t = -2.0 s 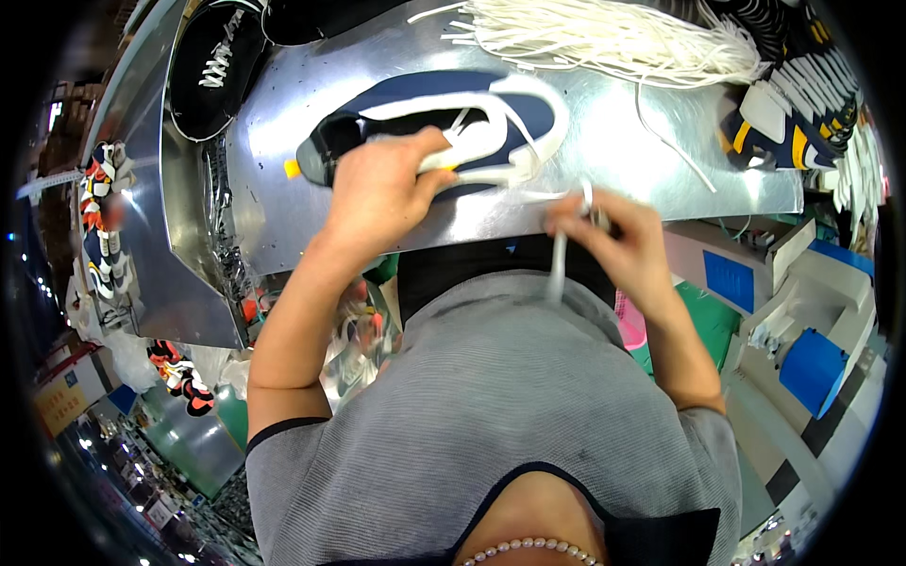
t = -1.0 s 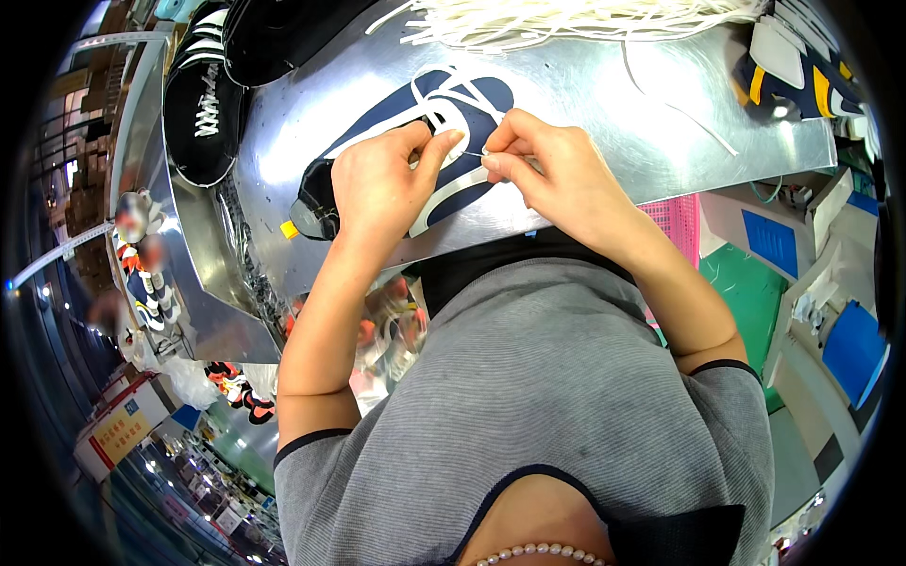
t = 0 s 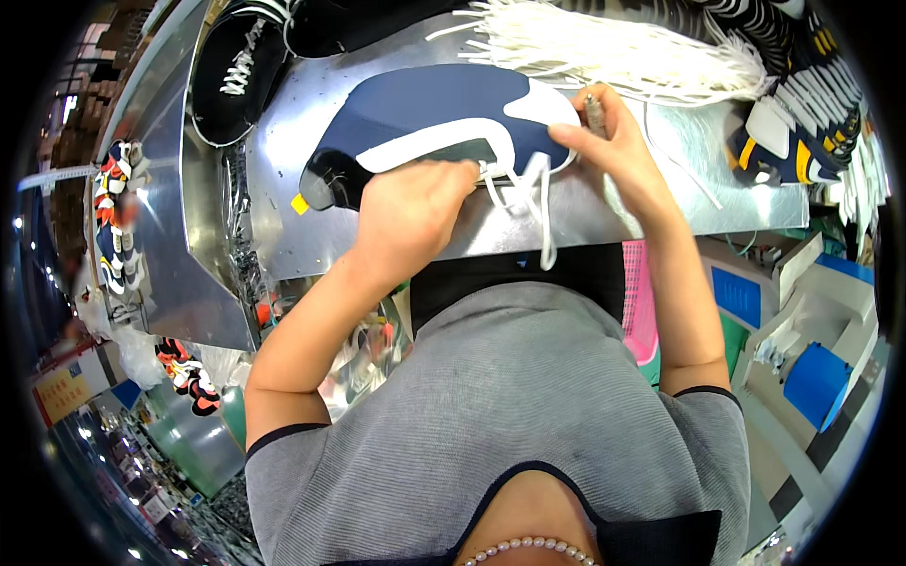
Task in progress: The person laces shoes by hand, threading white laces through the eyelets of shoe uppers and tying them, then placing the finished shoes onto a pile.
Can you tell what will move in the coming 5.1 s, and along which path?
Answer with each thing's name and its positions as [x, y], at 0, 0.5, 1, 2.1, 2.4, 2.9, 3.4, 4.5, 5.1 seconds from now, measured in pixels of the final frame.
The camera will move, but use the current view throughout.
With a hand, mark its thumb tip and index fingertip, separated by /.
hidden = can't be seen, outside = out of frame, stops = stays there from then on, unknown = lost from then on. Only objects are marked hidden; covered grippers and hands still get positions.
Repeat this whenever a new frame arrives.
navy and white shoe upper: [442, 141] [436, 154] [439, 160] [491, 140] [481, 142] [482, 135] [473, 154] stops
white shoelace: [521, 195] [492, 211] [494, 213] [384, 139] [531, 184] [544, 158] [530, 191] [528, 182] [438, 129]
small lacing awl: [595, 116] [579, 136] [579, 144] [632, 136] [619, 116] [570, 122] [538, 144] [541, 112] [532, 98]
left hand: [463, 195]/[465, 171] [480, 187]/[479, 193] [464, 181]/[465, 184] [193, 165]/[188, 166] [448, 177]/[447, 166] [469, 148]/[459, 125] [505, 145]/[494, 137] [503, 163]/[498, 150] [114, 210]/[125, 178]
right hand: [560, 127]/[580, 107] [532, 142]/[562, 130] [537, 144]/[564, 141] [602, 127]/[613, 139] [608, 119]/[616, 122] [529, 127]/[531, 120] [510, 151]/[527, 125] [535, 117]/[534, 111] [528, 106]/[537, 99]

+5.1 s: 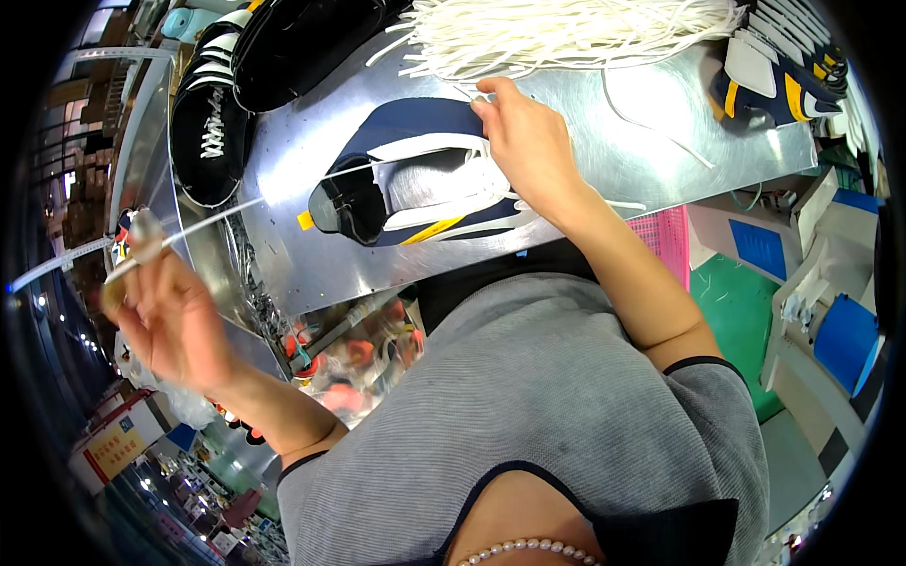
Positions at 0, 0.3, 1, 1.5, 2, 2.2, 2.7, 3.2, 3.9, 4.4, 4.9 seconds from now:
navy and white shoe upper: [432, 173] [431, 171] [433, 169] [425, 171] [436, 186] [447, 185] [438, 188] [440, 186] stops
white shoelace: [371, 167] [462, 165] [466, 176] [456, 175] [466, 218] [467, 190] [480, 202] [481, 204] [480, 184] [478, 182] [471, 181]
small lacing awl: [481, 96] [480, 93] [492, 205] [467, 199] [466, 189] [532, 35] [469, 142] [480, 175] [532, 127] [500, 137] [552, 179]
left hand: [128, 303]/[130, 276] [424, 219]/[417, 215] [455, 202]/[428, 187] [453, 209]/[431, 199] [463, 229]/[440, 225] [465, 231]/[440, 217] [450, 180]/[416, 158] [443, 185]/[416, 158] [429, 181]/[411, 147] [460, 173]/[397, 120] [448, 227]/[409, 170]
right hand: [477, 106]/[488, 95] [474, 101]/[482, 83] [492, 209]/[497, 193] [474, 204]/[486, 186] [457, 208]/[450, 192] [458, 92]/[448, 73] [441, 161]/[442, 149] [473, 181]/[485, 169] [498, 143]/[504, 123] [487, 144]/[494, 129] [510, 190]/[526, 172]

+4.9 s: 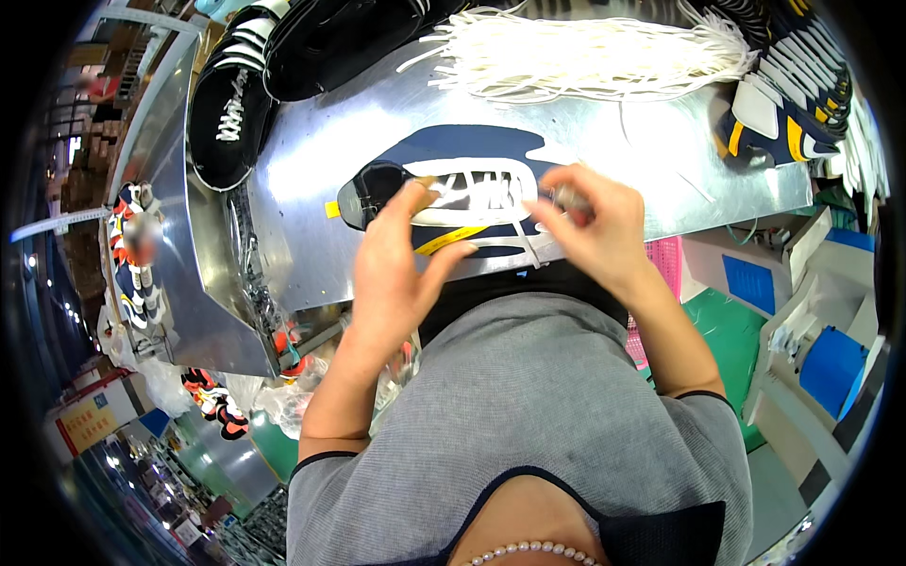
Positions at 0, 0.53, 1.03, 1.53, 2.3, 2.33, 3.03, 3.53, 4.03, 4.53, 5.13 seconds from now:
navy and white shoe upper: [462, 190] [461, 184] [444, 187] [452, 184] [446, 140] [442, 138] [450, 172] [452, 167] [449, 173] [453, 180] [458, 176]
white shoelace: [490, 194] [489, 179] [484, 203] [488, 185] [491, 158] [490, 158] [483, 152] [481, 149] [485, 168] [478, 203] [491, 181]
small lacing awl: [566, 200] [539, 198] [499, 169] [530, 233] [524, 237] [519, 264] [507, 141] [529, 202] [511, 198] [534, 159] [572, 92]
left hand: [463, 237]/[432, 176] [461, 188]/[436, 147] [476, 228]/[446, 186] [485, 235]/[472, 204] [464, 195]/[460, 175] [460, 193]/[456, 172] [480, 196]/[456, 185] [480, 193]/[459, 185] [477, 214]/[467, 203] [465, 225]/[464, 217] [479, 219]/[465, 197]
right hand: [526, 207]/[542, 191] [503, 203]/[505, 183] [463, 184]/[471, 181] [507, 240]/[529, 230] [494, 257]/[498, 264] [493, 280]/[498, 285] [487, 145]/[486, 132] [520, 202]/[530, 198] [503, 204]/[519, 192] [506, 198]/[507, 180] [525, 110]/[509, 94]

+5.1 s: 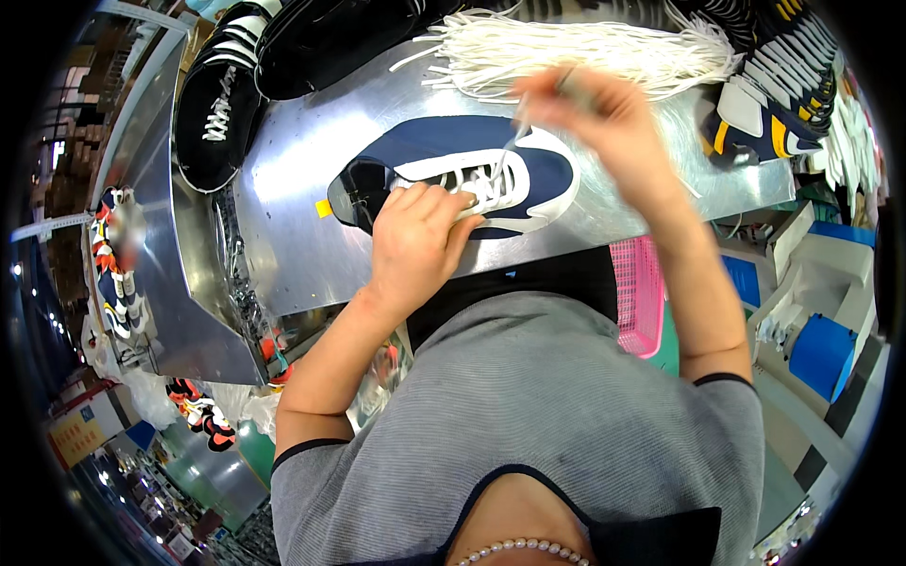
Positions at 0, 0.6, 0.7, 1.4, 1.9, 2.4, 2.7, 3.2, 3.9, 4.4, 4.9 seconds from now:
navy and white shoe upper: [456, 174] [445, 186] [445, 185] [446, 184] [444, 188] [450, 185] [468, 187] [466, 181] [455, 175] [456, 173] [457, 189]
white shoelace: [493, 178] [486, 193] [491, 193] [488, 194] [487, 201] [482, 193] [480, 189] [489, 179] [479, 165] [479, 165] [487, 183]
small lacing awl: [575, 92] [492, 136] [499, 140] [513, 175] [523, 173] [534, 172] [522, 200] [552, 226] [516, 186] [507, 211] [539, 130]
left hand: [476, 217]/[463, 194] [469, 171]/[439, 150] [474, 175]/[442, 148] [464, 185]/[444, 151] [450, 190]/[440, 153] [458, 193]/[449, 152] [454, 163]/[459, 142] [452, 241]/[439, 187] [473, 206]/[452, 192] [473, 216]/[459, 195] [465, 234]/[446, 190]
right hand: [529, 109]/[512, 92] [466, 160]/[464, 154] [473, 163]/[471, 158] [501, 178]/[510, 169] [495, 178]/[491, 147] [498, 180]/[493, 157] [492, 214]/[483, 198] [523, 228]/[521, 221] [486, 191]/[497, 175] [500, 215]/[512, 213] [533, 137]/[528, 132]

